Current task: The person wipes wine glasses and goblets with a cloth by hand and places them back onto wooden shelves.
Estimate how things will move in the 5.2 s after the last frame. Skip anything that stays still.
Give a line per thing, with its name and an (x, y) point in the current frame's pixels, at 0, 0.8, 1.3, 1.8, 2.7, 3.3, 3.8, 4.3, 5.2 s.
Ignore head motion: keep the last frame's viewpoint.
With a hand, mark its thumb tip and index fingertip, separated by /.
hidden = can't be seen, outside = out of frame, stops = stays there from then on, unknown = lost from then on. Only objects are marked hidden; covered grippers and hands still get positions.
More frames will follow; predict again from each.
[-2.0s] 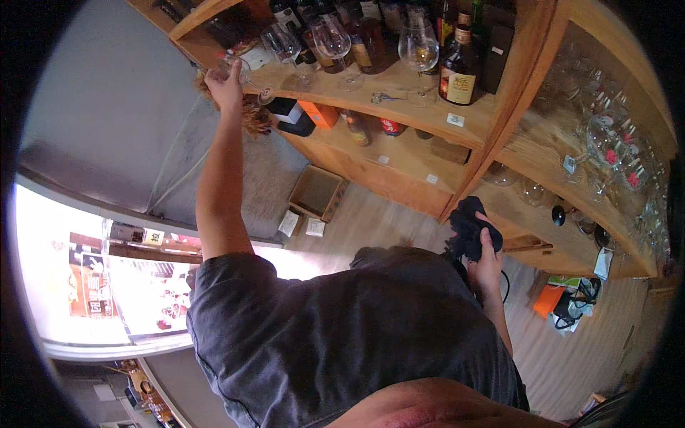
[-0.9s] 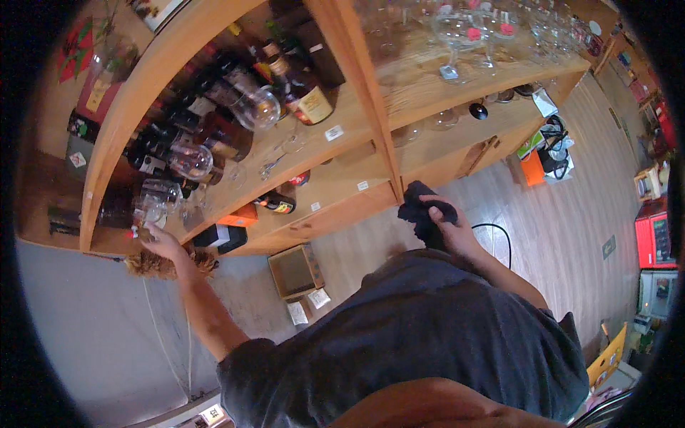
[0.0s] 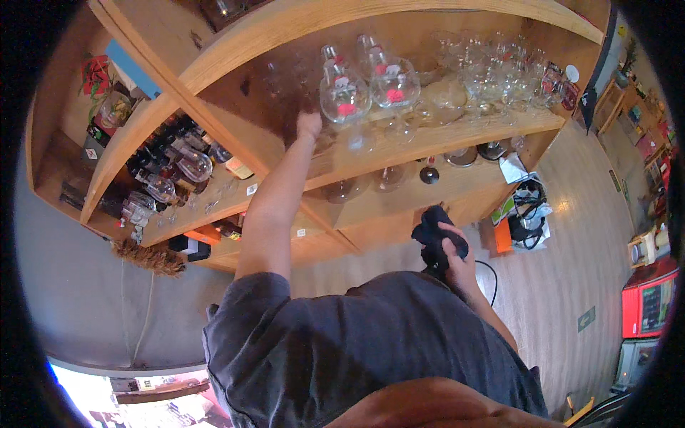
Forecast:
dark cloth: (436, 235) (436, 229) (386, 204) (333, 267) (320, 330) (360, 319) (353, 296) (366, 210) (305, 247)
clear wine glass: (304, 91) (283, 99) (314, 197) (310, 263) (288, 335) (285, 322) (296, 303) (290, 235) (199, 265)
left hand: (316, 105)/(309, 101) (305, 115)/(303, 117) (335, 232)/(340, 230) (329, 296)/(340, 299) (277, 343)/(261, 316) (281, 356)/(252, 306) (300, 342)/(273, 283) (286, 239)/(245, 230) (193, 277)/(175, 256)
right hand: (445, 238)/(440, 226) (445, 230)/(440, 214) (384, 227)/(394, 189) (325, 290)/(327, 251) (328, 344)/(314, 315) (373, 310)/(358, 295) (340, 267)/(326, 287) (365, 226)/(361, 201) (304, 244)/(304, 239)

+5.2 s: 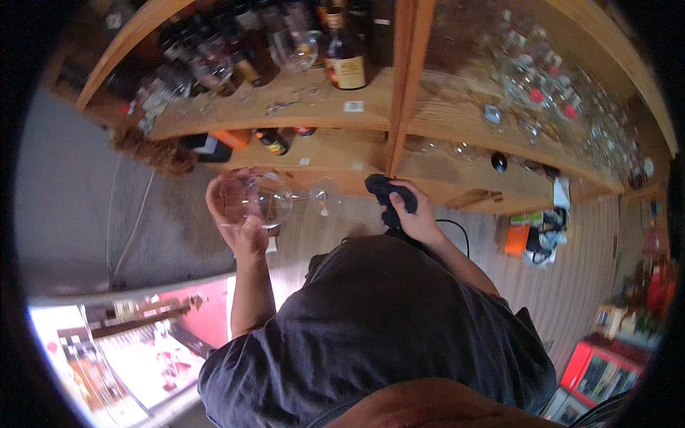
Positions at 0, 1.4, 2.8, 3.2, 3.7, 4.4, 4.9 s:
dark cloth: (390, 198) (434, 207) (370, 200) (372, 196) (362, 192) (354, 188) (349, 190)
clear wine glass: (265, 199) (159, 160) (139, 104) (139, 103) (122, 125) (94, 153) (92, 154)
left hand: (256, 219)/(220, 175) (151, 148)/(130, 161) (145, 91)/(133, 97) (149, 99)/(137, 103) (143, 116)/(118, 130) (127, 143)/(101, 150) (113, 152)/(113, 133)
right hand: (392, 194)/(390, 187) (440, 203)/(437, 196) (372, 196)/(377, 188) (373, 190)/(377, 183) (363, 187)/(366, 180) (354, 185)/(356, 177) (350, 184)/(352, 179)

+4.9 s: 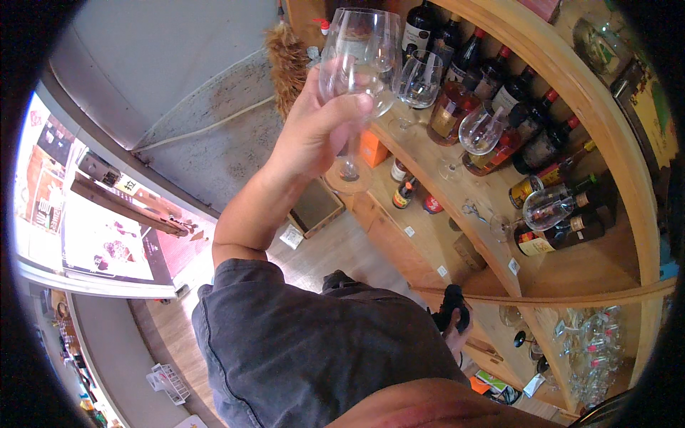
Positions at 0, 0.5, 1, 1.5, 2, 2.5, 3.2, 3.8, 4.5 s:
dark cloth: (451, 308) (451, 310) (453, 311) (450, 313) (450, 318) (450, 320) (450, 322) (465, 336) (499, 389)
clear wine glass: (359, 73) (384, 86) (368, 56) (333, 42) (349, 44) (352, 40) (350, 42) (363, 45) (363, 45)
left hand: (360, 98)/(353, 60) (347, 98)/(385, 72) (365, 75)/(346, 39) (337, 49)/(317, 33) (348, 51)/(334, 39) (350, 48)/(339, 36) (349, 52)/(336, 35) (379, 254)/(370, 227) (536, 332)/(547, 314)
right hand: (457, 307)/(457, 301) (458, 309)/(458, 302) (459, 311)/(458, 304) (454, 314)/(458, 307) (451, 320)/(457, 311) (454, 322)/(461, 312) (454, 322)/(459, 314) (469, 335)/(472, 328) (500, 391)/(504, 385)

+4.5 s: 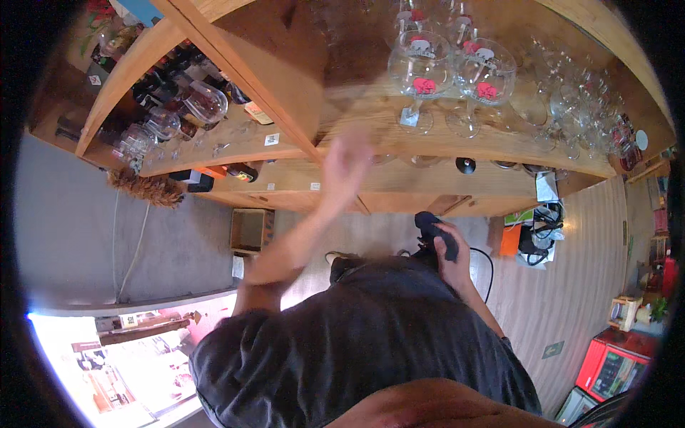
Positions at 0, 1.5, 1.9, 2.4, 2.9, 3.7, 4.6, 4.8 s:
dark cloth: (433, 235) (382, 212) (377, 218) (410, 218) (398, 220) (413, 225) (434, 222) (446, 225)
clear wine glass: hidden (352, 193) (404, 230) (395, 200) (371, 217) (378, 225) (298, 151) (267, 160)
left hand: (368, 152)/(358, 128) (368, 242)/(374, 242) (394, 277)/(396, 292) (385, 254)/(383, 248) (388, 243)/(361, 171) (406, 291)/(404, 195) (313, 147)/(270, 107) (280, 161)/(234, 117)
right hand: (437, 237)/(437, 227) (360, 247)/(382, 197) (435, 172)/(379, 184) (371, 246)/(410, 184) (382, 240)/(404, 180) (429, 204)/(401, 200) (448, 218)/(439, 199) (462, 218)/(455, 202)

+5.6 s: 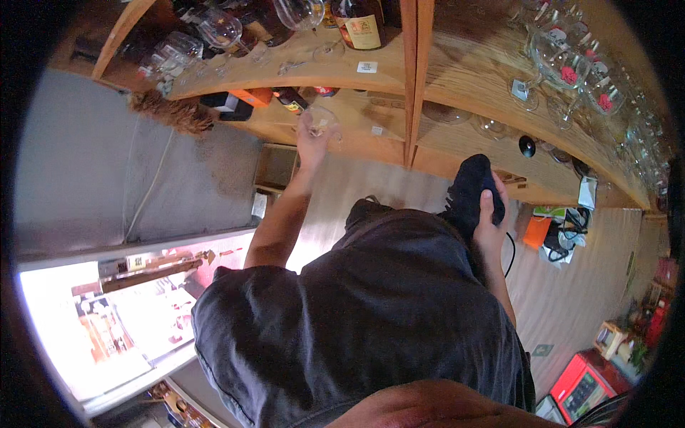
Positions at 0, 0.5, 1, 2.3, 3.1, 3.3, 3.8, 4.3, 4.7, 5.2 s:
dark cloth: (472, 196) (457, 214) (474, 211) (530, 227) (544, 239) (543, 232) (551, 192) (532, 161) (551, 152) (536, 187)
clear wine glass: (319, 124) (335, 97) (332, 98) hidden hidden hidden hidden hidden hidden hidden
clear wine glass with lettering: hidden hidden hidden outside outside outside (481, 130) (524, 153) (546, 147) (543, 168)
left hand: (335, 126)/(310, 110) (351, 97)/(340, 87) (346, 94)/(333, 83) (455, 4)/outside outside (432, 11)/(424, 6) (471, 180)/(477, 176) (490, 203)/(484, 214) (495, 194)/(494, 192) (542, 171)/(515, 106)
right hand: (487, 188)/(488, 174) (471, 216)/(479, 205) (486, 212)/(494, 199) (544, 228)/(544, 211) (556, 242)/(553, 228) (555, 233)/(553, 218) (540, 209)/(562, 176) (538, 184)/(529, 139) (533, 186)/(531, 141) (511, 203)/(560, 159)

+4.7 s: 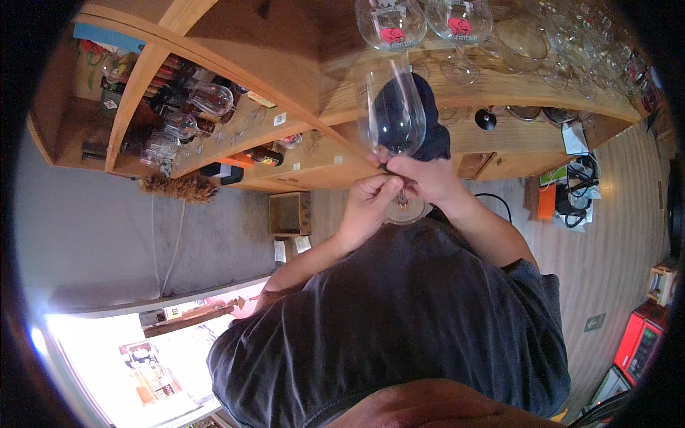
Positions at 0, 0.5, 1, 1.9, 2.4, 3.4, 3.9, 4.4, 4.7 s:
dark cloth: (412, 118) (393, 161) (428, 164) (425, 157) (409, 189) (474, 178) (439, 196) (426, 203) (443, 191)
clear wine glass with lettering: (394, 118) (357, 144) (356, 136) (349, 181) (344, 185) (300, 184) (306, 148) (312, 141) (310, 141)
left hand: (393, 182)/(402, 181) (360, 147)/(332, 105) (327, 164)/(332, 76) (359, 243)/(324, 143) (341, 235)/(298, 142) (316, 180)/(291, 170) (320, 141)/(302, 134) (326, 135)/(317, 129) (325, 134)/(310, 126)
right hand: (391, 161)/(392, 119) (380, 186)/(400, 122) (410, 189)/(416, 133) (448, 134)/(415, 134) (435, 151)/(394, 160) (475, 160)/(470, 162) (441, 179)/(446, 174) (427, 190)/(427, 187) (443, 177)/(443, 175)

